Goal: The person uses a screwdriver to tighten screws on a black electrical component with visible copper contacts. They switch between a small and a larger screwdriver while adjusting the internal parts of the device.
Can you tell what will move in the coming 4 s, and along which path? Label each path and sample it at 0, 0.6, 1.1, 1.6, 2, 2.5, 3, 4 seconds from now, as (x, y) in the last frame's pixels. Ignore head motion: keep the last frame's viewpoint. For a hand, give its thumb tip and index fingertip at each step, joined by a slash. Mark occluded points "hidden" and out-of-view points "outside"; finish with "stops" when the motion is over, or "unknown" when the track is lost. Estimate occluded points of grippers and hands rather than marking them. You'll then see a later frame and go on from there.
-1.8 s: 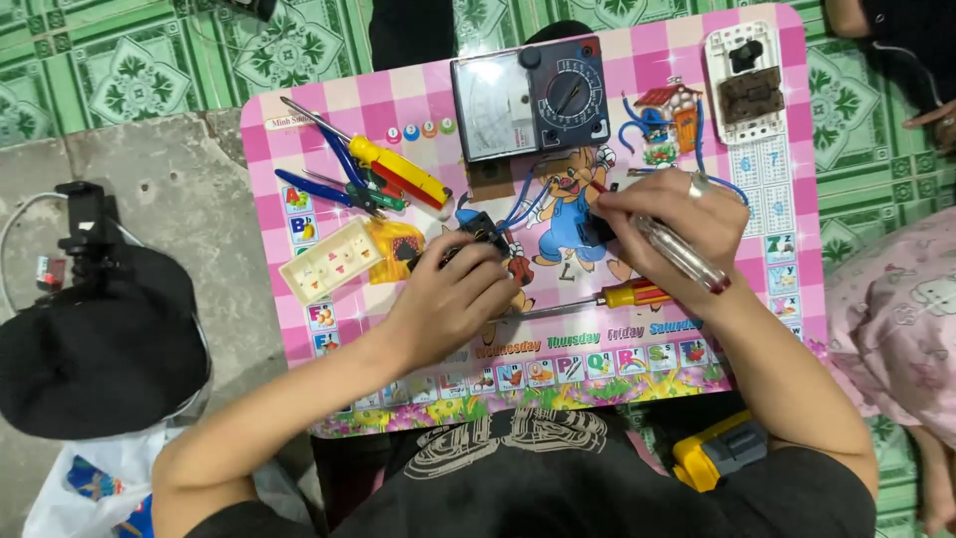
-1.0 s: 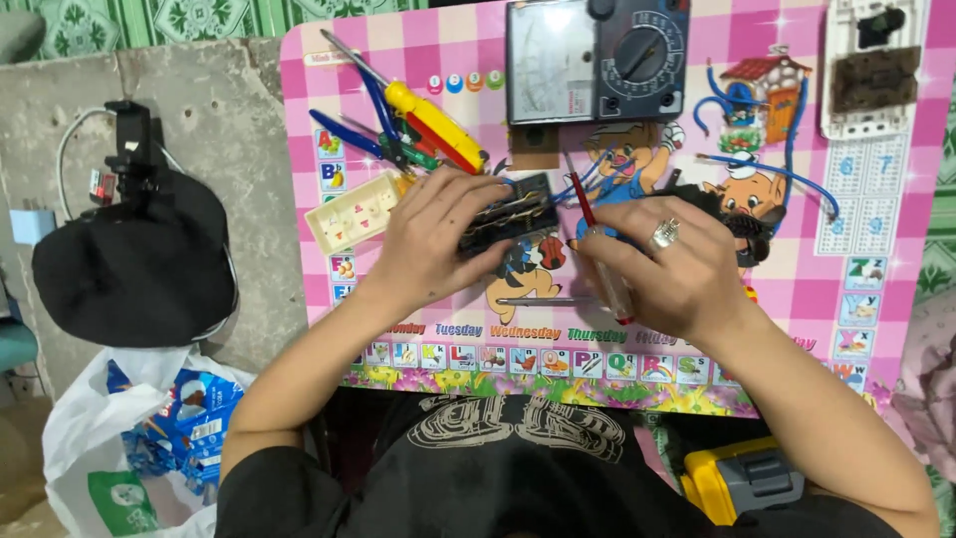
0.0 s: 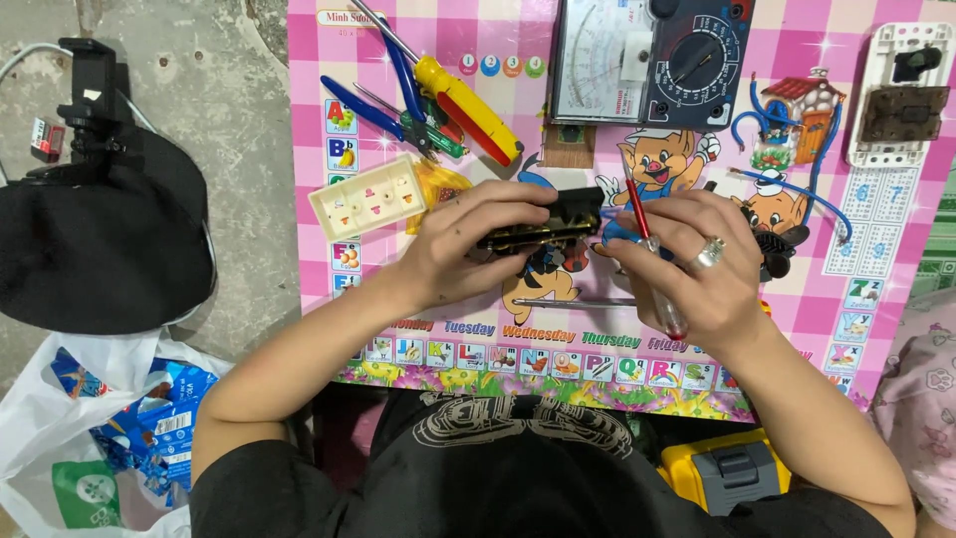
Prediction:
black socket block with copper contacts: (542, 223) (525, 232) (527, 227) (508, 239) (506, 240) (521, 249) (528, 252) (520, 251)
clear-handled tester screwdriver with red shaft: (650, 251) (655, 259) (678, 255) (703, 256) (689, 262) (705, 222) (705, 215) (750, 190)
short blue wire: (615, 227) hidden hidden (617, 258) (609, 257) (647, 262) (647, 251) (650, 251)
left hand: (541, 238)/(552, 215) (531, 253)/(500, 216) (526, 244)/(496, 209) (527, 266)/(493, 210) (515, 251)/(491, 209) (527, 257)/(514, 252) (524, 260)/(522, 261) (502, 256)/(493, 238)
right hand: (628, 236)/(610, 240) (622, 254)/(615, 268) (633, 261)/(639, 259) (630, 278)/(671, 257) (628, 276)/(654, 268) (628, 278)/(681, 217) (631, 267)/(698, 207) (672, 242)/(746, 180)

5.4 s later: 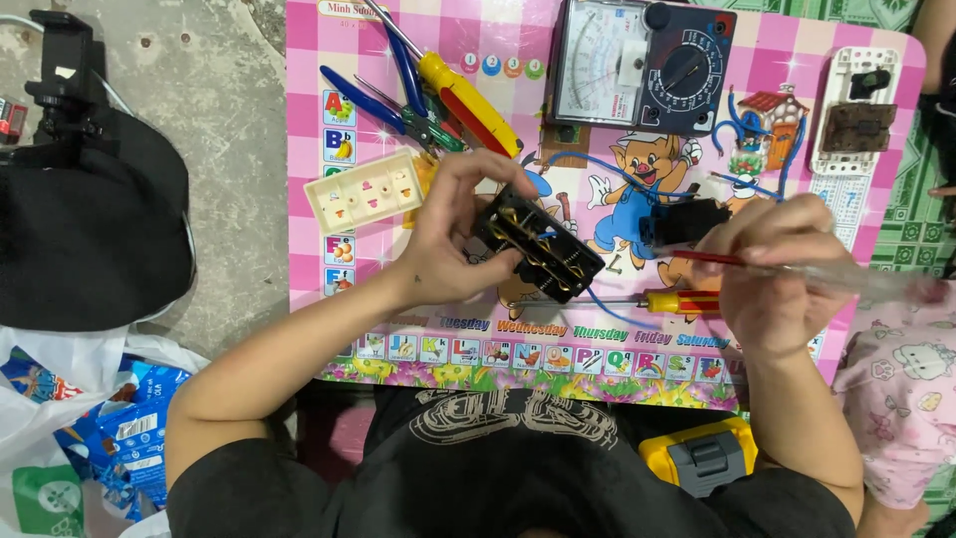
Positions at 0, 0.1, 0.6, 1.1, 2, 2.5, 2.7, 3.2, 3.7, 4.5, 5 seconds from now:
black socket block with copper contacts: (541, 244) (537, 246) (521, 241) (527, 243) (532, 244) (530, 249) stops
clear-handled tester screwdriver with red shaft: (792, 271) (746, 257) (661, 270) (651, 272) (642, 269) (633, 291) (632, 295) (632, 282) (629, 280) (647, 292) (646, 285)
left hand: (516, 245)/(503, 184) (523, 242)/(506, 155) (517, 256)/(509, 158) (527, 252)/(530, 168) (533, 259)/(542, 204) (534, 263)/(542, 209) (535, 265)/(548, 211) (538, 256)/(553, 198) (532, 254)/(547, 192) (536, 266)/(555, 201) (536, 264)/(554, 201)
right hand: (785, 278)/(749, 258) (726, 251)/(729, 240) (670, 286)/(665, 270) (653, 280)/(657, 268) (643, 278)/(624, 256) (635, 302)/(626, 272) (632, 310)/(631, 280) (645, 325)/(628, 270) (640, 292)/(631, 274) (660, 295)/(687, 265) (662, 291)/(704, 247)

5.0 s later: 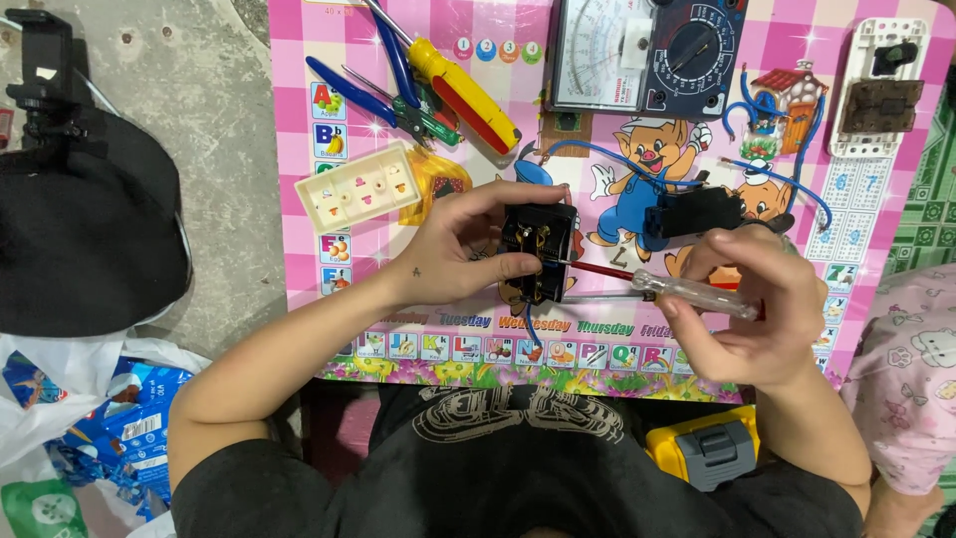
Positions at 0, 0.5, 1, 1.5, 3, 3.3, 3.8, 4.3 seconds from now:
black socket block with copper contacts: (536, 251) (535, 250) (534, 248) (534, 249) (532, 240) (533, 240) (533, 242) (527, 228)
clear-handled tester screwdriver with red shaft: (654, 282) (653, 284) (654, 279) (655, 273) (657, 264) (655, 260) (652, 265) (675, 255)
left hand: (537, 263)/(556, 196) (536, 263)/(554, 196) (535, 259)/(551, 195) (535, 259)/(552, 195) (535, 253)/(545, 188) (536, 253)/(545, 188) (536, 255)/(547, 190) (532, 239)/(531, 154)
right hand: (670, 288)/(716, 243) (678, 305)/(725, 226) (678, 286)/(723, 221) (682, 277)/(713, 232) (685, 271)/(716, 213) (681, 255)/(715, 198) (672, 273)/(714, 210) (713, 251)/(713, 237)

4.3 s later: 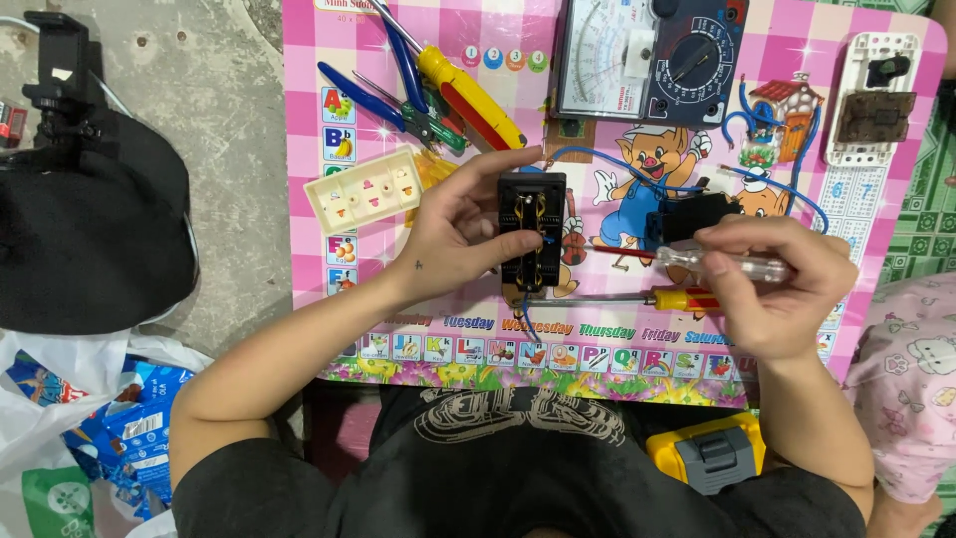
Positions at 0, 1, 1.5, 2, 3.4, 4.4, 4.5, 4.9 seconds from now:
black socket block with copper contacts: (532, 229) (535, 260) (538, 251) (536, 232) stops
clear-handled tester screwdriver with red shaft: (675, 257) (648, 274) (644, 270) (659, 250) (650, 255) stops
left hand: (537, 239)/(536, 157) (552, 253)/(558, 214) (553, 280)/(579, 219) (538, 240)/(549, 167) (539, 239)/(545, 191) (544, 244)/(553, 190) stops
right hand: (713, 253)/(712, 239) (674, 292)/(665, 261) (668, 276)/(660, 259) (690, 252)/(691, 243) (682, 245)/(674, 244) (679, 264)/(688, 228) (673, 269)/(669, 253) (687, 252)/(690, 228)

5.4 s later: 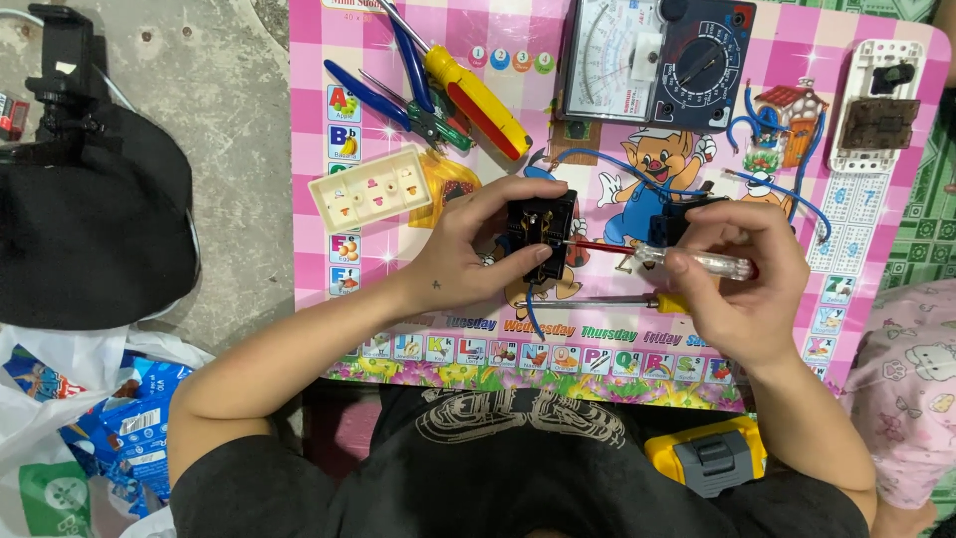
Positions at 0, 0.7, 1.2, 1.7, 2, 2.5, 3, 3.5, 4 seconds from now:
clear-handled tester screwdriver with red shaft: (653, 254) (644, 273) (637, 275) (637, 276) (655, 288) (641, 266) (635, 273) (635, 277) (625, 267)
left hand: (546, 249)/(557, 195) (543, 244)/(549, 171) (538, 234)/(551, 170) (540, 233)/(554, 163) (544, 241)/(544, 161) (539, 249)/(559, 172) (546, 261)/(576, 204) (554, 262)/(583, 215) (542, 256)/(576, 197)
right hand: (672, 252)/(698, 218) (663, 287)/(653, 283) (645, 283)/(641, 275) (649, 291)/(629, 283) (661, 298)/(648, 297) (656, 268)/(634, 278) (646, 277)/(629, 283) (642, 284)/(640, 293) (630, 265)/(622, 290)

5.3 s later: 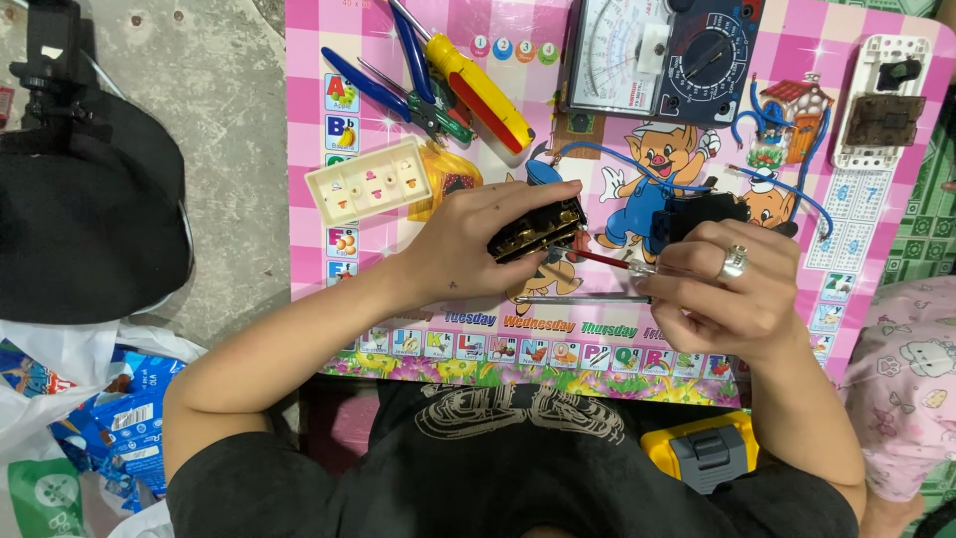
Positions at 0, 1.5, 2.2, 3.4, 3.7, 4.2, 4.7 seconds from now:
black socket block with copper contacts: (536, 232) (536, 222) (536, 223) (536, 224) (537, 226) (532, 205) (534, 208)
clear-handled tester screwdriver with red shaft: (639, 267) (660, 284) (653, 284) (667, 284) (670, 283) (644, 256) (634, 263)
left hand: (546, 248)/(571, 193) (541, 242)/(566, 181) (539, 243)/(566, 182) (539, 243)/(566, 184) (543, 246)/(569, 185) (541, 234)/(559, 150) (539, 236)/(561, 162)
right hand: (670, 270)/(635, 281) (689, 269)/(674, 299) (676, 270)/(662, 300) (696, 269)/(684, 299) (698, 267)/(684, 298) (681, 266)/(646, 273) (669, 279)/(632, 280)

